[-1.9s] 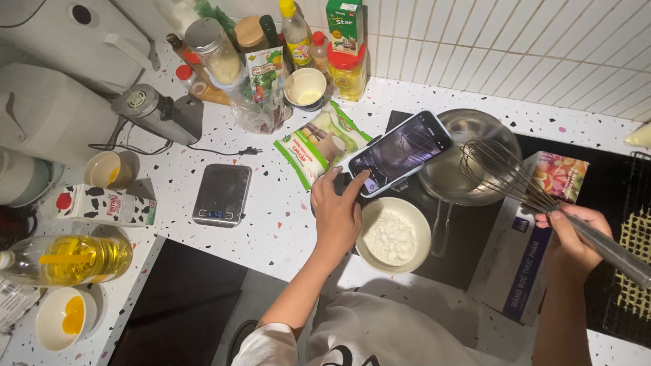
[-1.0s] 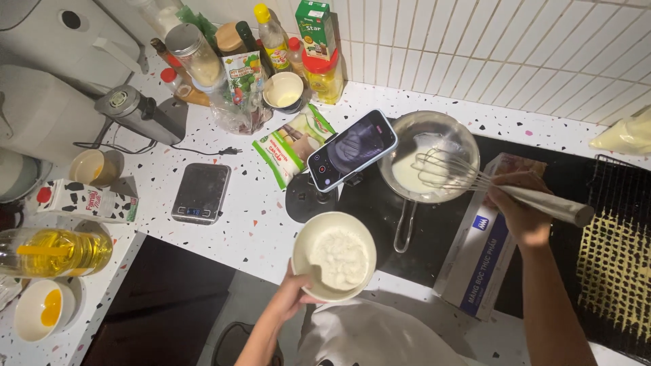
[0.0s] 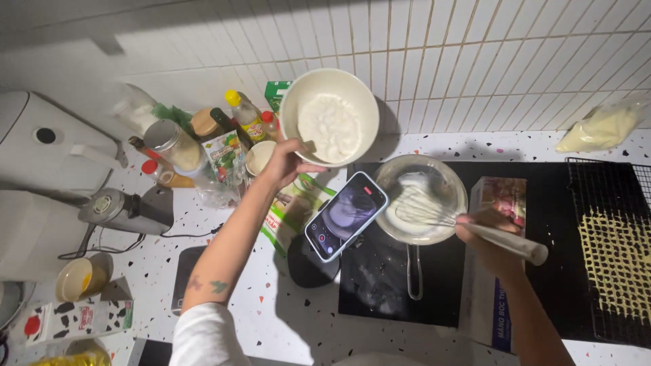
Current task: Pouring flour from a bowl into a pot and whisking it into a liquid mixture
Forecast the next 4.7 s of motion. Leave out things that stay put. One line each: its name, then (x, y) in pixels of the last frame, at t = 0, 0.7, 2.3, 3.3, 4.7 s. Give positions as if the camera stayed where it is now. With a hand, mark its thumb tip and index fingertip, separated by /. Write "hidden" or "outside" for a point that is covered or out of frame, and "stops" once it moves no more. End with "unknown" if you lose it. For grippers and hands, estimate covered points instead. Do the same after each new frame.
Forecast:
white ceramic flour bowl: (329, 117) (409, 143) (420, 151) (422, 150) (415, 145)
metal whisk: (463, 223) (475, 229) (479, 227) (484, 229) (488, 215)
left hand: (309, 145)/(303, 123) (385, 157)/(395, 99) (392, 173)/(416, 119) (392, 176)/(419, 124) (391, 165)/(405, 110)
right hand: (454, 225)/(461, 223) (466, 231)/(471, 224) (455, 229)/(460, 227) (468, 238)/(467, 229) (476, 217)/(477, 212)

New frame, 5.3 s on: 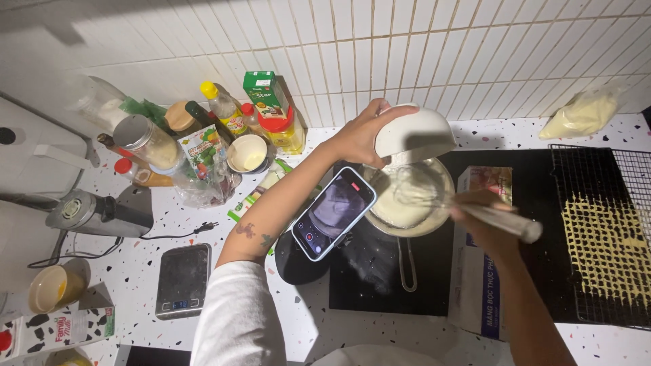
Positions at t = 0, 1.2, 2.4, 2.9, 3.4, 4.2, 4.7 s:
white ceramic flour bowl: (414, 136) (414, 131) (385, 97) (215, 258) (267, 312) stops
metal whisk: (461, 205) (471, 206) (482, 187) (475, 185) (461, 179) (478, 141) (479, 151)
steel mixing bowl: (408, 195) (408, 195) (408, 195) (408, 195) (408, 195) (408, 195) (410, 166)
left hand: (386, 164)/(414, 109) (384, 166)/(418, 111) (367, 130)/(345, 68) (214, 295)/(200, 263) (266, 345)/(248, 330) (392, 226)/(383, 208) (393, 225)/(392, 219)
right hand: (446, 214)/(462, 207) (456, 212)/(461, 202) (471, 188)/(474, 189) (468, 184)/(465, 182) (462, 177)/(463, 176) (479, 123)/(484, 141) (474, 134)/(481, 154)

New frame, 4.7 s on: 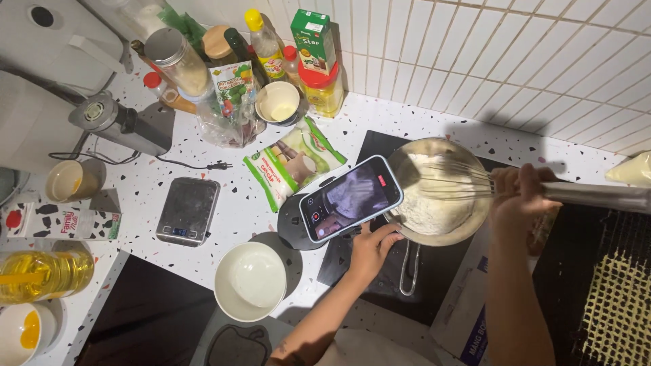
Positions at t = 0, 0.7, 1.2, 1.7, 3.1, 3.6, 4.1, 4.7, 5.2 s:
metal whisk: (519, 188) (516, 173) (500, 189) (520, 171) (503, 186) (494, 170) (497, 175) (494, 185) (499, 183)
left hand: (398, 235)/(398, 228) (399, 231)/(400, 230) (397, 230)/(399, 228) (398, 229)/(400, 230) (411, 241)/(397, 231) stops
right hand: (520, 167)/(519, 192) (520, 152)/(522, 177) (502, 165)/(503, 188) (523, 150)/(527, 175) (503, 164)/(506, 188) (505, 145)/(505, 165) (496, 150)/(502, 177) (489, 164)/(499, 185) (498, 162)/(507, 186)

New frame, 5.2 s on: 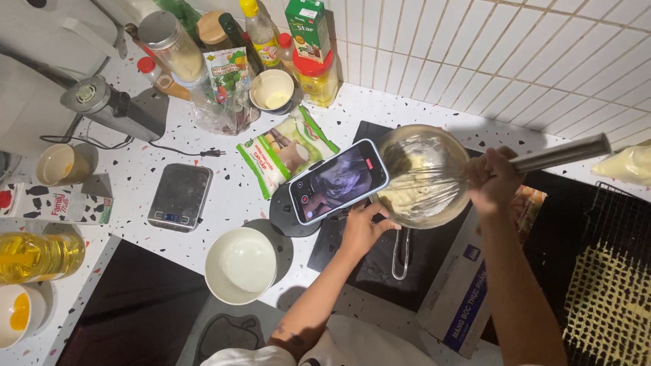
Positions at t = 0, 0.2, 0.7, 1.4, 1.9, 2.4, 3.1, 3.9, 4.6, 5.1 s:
metal whisk: (486, 173) (506, 161) (496, 171) (501, 160) (474, 176) (489, 183) (494, 184) (491, 179) (495, 168) (490, 168)
steel mixing bowl: (422, 176) (426, 178) (423, 175) (428, 176) (423, 175) (432, 172) (434, 170) (432, 173) (427, 172) (427, 171)
left hand: (399, 228)/(384, 219) (399, 228)/(386, 219) (400, 226)/(386, 217) (404, 227)/(391, 218) (401, 230)/(388, 214) (330, 223)/(312, 204) (388, 199)/(379, 222) (385, 183)/(384, 178) (378, 184)/(375, 172) (379, 189)/(375, 180)
right hand: (486, 153)/(494, 176) (505, 138)/(520, 163) (493, 153)/(507, 176) (501, 137)/(516, 160) (472, 160)/(482, 182) (508, 166)/(508, 187) (507, 164)/(513, 177) (507, 159)/(498, 180) (498, 144)/(504, 169) (494, 146)/(500, 169)

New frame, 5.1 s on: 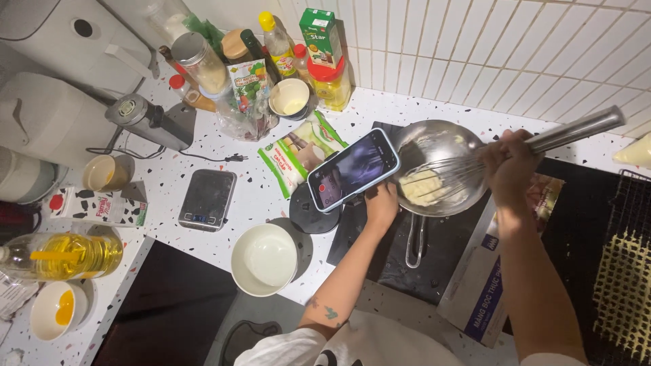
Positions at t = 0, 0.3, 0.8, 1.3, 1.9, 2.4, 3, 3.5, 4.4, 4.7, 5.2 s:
white ceramic flour bowl: (264, 259) (264, 259) (264, 259) (264, 259) (258, 265) (302, 269) (387, 252) (285, 241) stops
metal whisk: (496, 158) (516, 162) (501, 239) outside outside outside (207, 351) (213, 327) (127, 307) (152, 304) (152, 290)
steel mixing bowl: (436, 168) (441, 163) (430, 227) (263, 309) (165, 315) (173, 314) (222, 284) (210, 272) (157, 249) (178, 245) (176, 236)
digital kitchen scale: (207, 198) (207, 198) (207, 198) (207, 198) (207, 198) (207, 198) (207, 198) (207, 198) (248, 240) (267, 276) (321, 311)
left hand: (388, 185)/(385, 177) (394, 188)/(390, 180) (361, 249)/(356, 212) (205, 340)/(208, 297) outside/(115, 322) (114, 353)/(132, 310) (162, 316)/(173, 279) (161, 317)/(159, 282) (100, 269)/(124, 241) (124, 262)/(144, 235) (125, 251)/(145, 225)
right hand: (500, 136)/(507, 158) (530, 137)/(531, 161) (542, 218)/(545, 243) outside (276, 273)/(302, 260) (324, 293)/(337, 279) (406, 285)/(422, 277) (243, 230)/(253, 239) (272, 245)/(272, 244) (308, 279)/(313, 275) (380, 325)/(377, 315)

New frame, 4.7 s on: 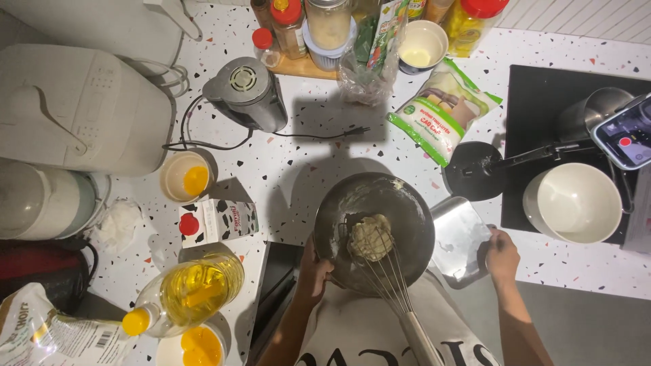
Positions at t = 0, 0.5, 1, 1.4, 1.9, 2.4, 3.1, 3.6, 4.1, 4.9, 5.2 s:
metal whisk: (400, 301) (411, 286) (421, 281) (422, 279) (430, 276) (425, 272) (419, 260) (438, 241) (435, 224) (439, 212) (436, 212)
steel mixing bowl: (373, 233) (387, 220) (397, 213) (399, 212) (396, 213) (380, 216) (372, 207) (387, 197) (390, 172) (397, 166) (391, 168)
digital kitchen scale: (460, 242) (563, 259) (597, 201) (597, 191) stops
smartphone in light blue case: (626, 133) (626, 133) (626, 133) (626, 133) (635, 139) (569, 100) (485, 145) (489, 142) stops
black phone stand: (482, 170) (482, 170) (482, 170) (482, 170) (491, 167) (478, 191) (459, 194) (477, 198) stops
left hand: (330, 266)/(329, 231) (345, 252)/(344, 218) (354, 249)/(353, 217) (356, 249)/(355, 217) (360, 250)/(350, 218) (348, 253)/(335, 224) (339, 246)/(323, 215) (353, 236)/(340, 203) (360, 210)/(343, 183) (351, 179)/(347, 178) (329, 148)/(331, 131)
right hand: (496, 236)/(491, 231) (601, 260)/(593, 252) (632, 230)/(630, 214) (631, 207)/(643, 199) (582, 138)/(596, 140) (529, 155)/(534, 144) (482, 177)/(479, 165) (468, 273)/(439, 268) (428, 237)/(432, 238) (434, 228)/(437, 224) (437, 229)/(435, 226)

